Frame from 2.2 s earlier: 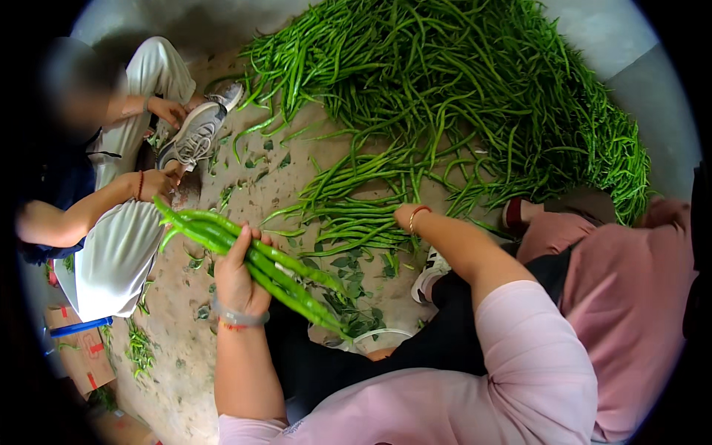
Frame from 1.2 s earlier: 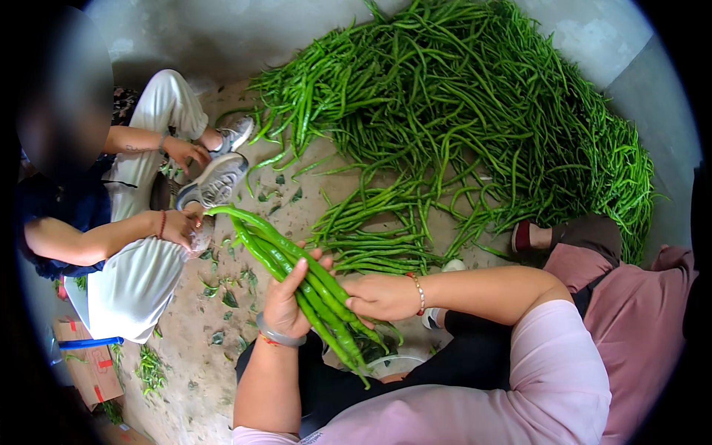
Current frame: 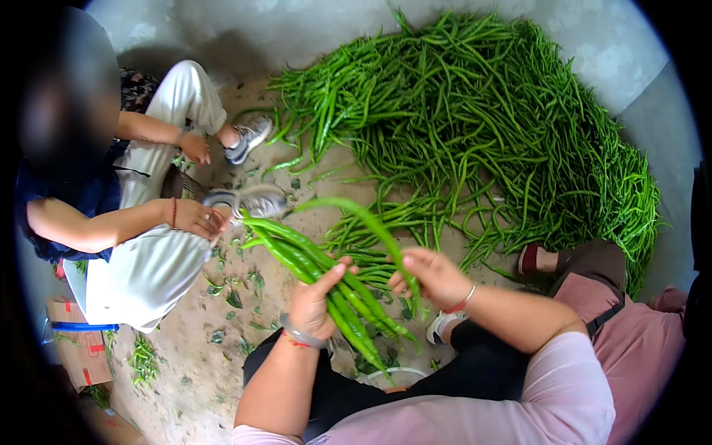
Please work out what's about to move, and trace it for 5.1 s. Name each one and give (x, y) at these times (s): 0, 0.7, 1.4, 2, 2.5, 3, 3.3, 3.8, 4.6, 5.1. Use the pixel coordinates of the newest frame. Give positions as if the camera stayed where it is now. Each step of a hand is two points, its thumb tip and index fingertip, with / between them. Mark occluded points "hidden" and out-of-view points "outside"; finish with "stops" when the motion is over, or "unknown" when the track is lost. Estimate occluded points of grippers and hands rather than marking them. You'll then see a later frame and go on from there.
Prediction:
bunch of green chili peppers: (323, 278) (337, 270) (337, 280) (330, 259) (341, 253) (348, 258) (313, 261) (312, 292) (305, 285) (318, 286)
few long green chili peppers: hidden hidden hidden hidden hidden hidden hidden hidden (382, 260) (413, 205)
left hand: (343, 268)/(335, 256) (347, 261)/(355, 243) (336, 269)/(341, 230) (341, 255)/(342, 226) (361, 254)/(356, 229) (369, 273)/(364, 231) (344, 265)/(333, 239) (336, 292)/(328, 281) (331, 289)/(325, 280) (337, 281)/(334, 272)
right hand: (406, 260)/(391, 257) (358, 333)/(353, 315) (369, 320)/(349, 326) (380, 336)/(354, 317) (362, 332)/(354, 308) (372, 317)/(367, 295) (385, 280)/(380, 248) (410, 266)/(408, 259) (411, 270)/(407, 261) (425, 241)/(417, 223)

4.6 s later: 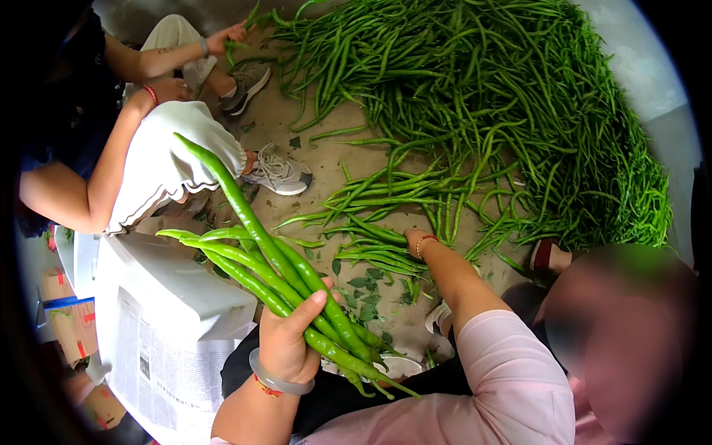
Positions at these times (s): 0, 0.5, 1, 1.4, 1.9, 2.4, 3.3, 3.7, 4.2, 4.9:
bunch of green chili peppers: (289, 287) (306, 288) (382, 253) (376, 257) (371, 249) (355, 243) (393, 263) (325, 306) outside outside
few long green chili peppers: (384, 234) (430, 181) (469, 216) (432, 226) (543, 191) (511, 160) hidden hidden hidden hidden
left hand: (323, 296)/(316, 279) (330, 284)/(328, 269) (402, 251)/(407, 235) (418, 288)/(415, 253) (396, 275)/(393, 240) (379, 274)/(373, 236) (411, 295)/(417, 259) (402, 378)/(403, 319) outside (163, 427)/(145, 376)
right hand: (415, 248)/(411, 237) (439, 226)/(431, 201) (446, 283)/(438, 256) (416, 308)/(416, 288) (534, 190)/(521, 189) (479, 186)/(479, 181) (404, 221)/(403, 209) (367, 408)/(372, 320) unknown

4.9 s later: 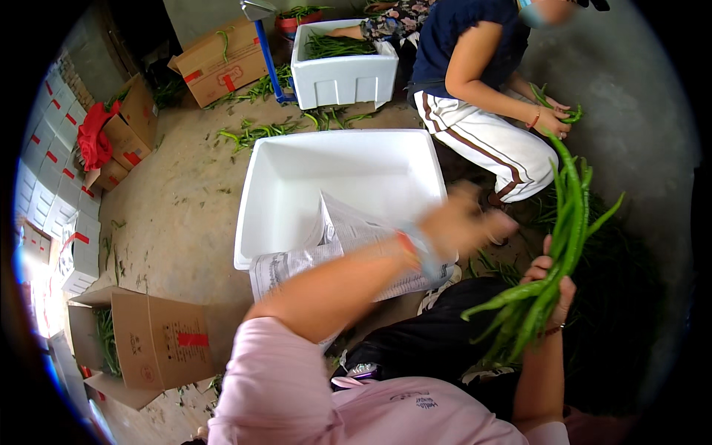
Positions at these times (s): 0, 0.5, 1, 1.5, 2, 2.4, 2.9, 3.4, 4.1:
bunch of green chili peppers: (556, 267) (605, 250) (581, 239) (582, 231) (585, 232) (589, 233) (588, 239) (592, 250) (591, 240)
white foam box: (339, 206) (342, 216) (343, 212) (364, 206) stops
newspaper sheet: (339, 250) (339, 250) (313, 259) (316, 254) (349, 278) (353, 293) (369, 301) (375, 309) (372, 314)
left hand: (483, 223)/(457, 192) (265, 266)/(252, 263) (230, 236)/(226, 233) (338, 220)/(318, 207) (373, 273)/(370, 268) (346, 276)/(342, 272) (325, 291)/(315, 284) (402, 278)/(402, 275) (311, 338)/(308, 332)
right hand: (567, 278)/(550, 239) (615, 275)/(603, 237) (596, 261)/(578, 223) (590, 266)/(579, 229) (589, 263)/(581, 236) (587, 271)/(582, 244) (584, 279)/(581, 245) (586, 293)/(585, 265) (584, 296)/(584, 257)

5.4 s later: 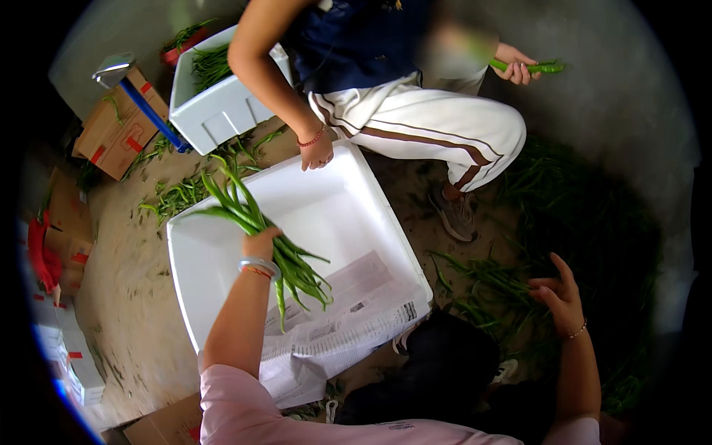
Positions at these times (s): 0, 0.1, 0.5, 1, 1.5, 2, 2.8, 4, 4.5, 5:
bunch of green chili peppers: (267, 239) (280, 247) (362, 241) (359, 238) (362, 249) (351, 260) stops
newspaper sheet: (339, 323) (339, 323) (339, 323) (339, 323) (339, 323) (319, 347) (254, 428) stops
small bunch of green chili peppers: hidden hidden hidden hidden hidden hidden hidden (533, 279) (529, 279) (523, 303)
left hand: (276, 230)/(273, 229) (287, 242)/(286, 243) (365, 249)/(362, 253) (363, 257)/(337, 261) (365, 280)/(348, 278) (255, 356)/(248, 355) (274, 274)/(270, 261) (536, 301)/(531, 301) stops
right hand: (542, 287)/(553, 255) (544, 287)/(555, 259) (531, 285)/(539, 265) (521, 294)/(523, 277) (521, 299)/(521, 284) (516, 305)/(517, 291) (500, 346)/(497, 334) (507, 323)/(506, 320) (486, 332)/(485, 332) (515, 339)/(506, 345)

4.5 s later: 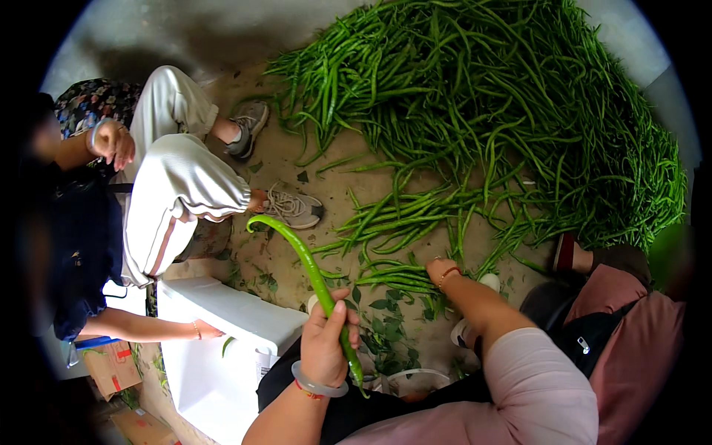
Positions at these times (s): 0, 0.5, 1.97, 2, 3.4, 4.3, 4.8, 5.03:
small bunch of green chili peppers: (318, 284) (356, 340) (156, 424) (160, 426) (242, 338) (240, 331) (237, 342) (237, 342)
left hand: (339, 303)/(344, 293) (353, 296)/(355, 287) (160, 432)/(148, 411) (158, 423)/(149, 406) (259, 330)/(263, 337) (270, 332)/(268, 330) (254, 347)/(257, 345) (235, 373)/(233, 368)
right hand: (436, 271)/(437, 269) (383, 344)/(390, 345) outside/(197, 444) outside/(191, 437) (472, 311)/(467, 304) (468, 310)/(463, 303) (468, 310)/(464, 301) (460, 298)/(457, 288)

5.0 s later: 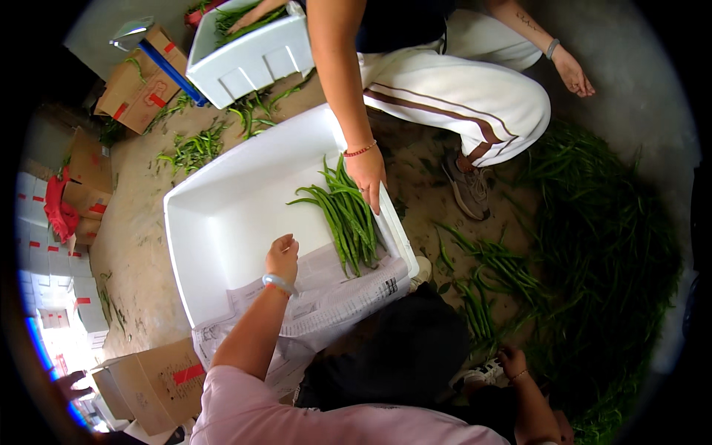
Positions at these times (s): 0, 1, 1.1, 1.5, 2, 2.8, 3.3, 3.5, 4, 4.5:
handful of long green chili peppers: hidden hidden hidden hidden (517, 313) (554, 324) (569, 327) (572, 325) (580, 328) (576, 320)
left hand: (293, 243)/(290, 236) (263, 362)/(254, 349) (301, 370)/(300, 358) (555, 315)/(564, 292) (527, 265)/(520, 238) (555, 295)/(555, 283) (559, 319)/(556, 314) (567, 317)/(566, 325) (562, 326)/(563, 314) (565, 323)/(561, 321)
right hand: (499, 354)/(500, 347) (480, 332)/(484, 324) (470, 340)/(473, 331) (461, 350)/(463, 343) (506, 318)/(505, 325) (567, 316)/(563, 310) (561, 334)/(556, 322) (561, 334)/(557, 321) (568, 342)/(568, 328) (556, 338)/(555, 323)

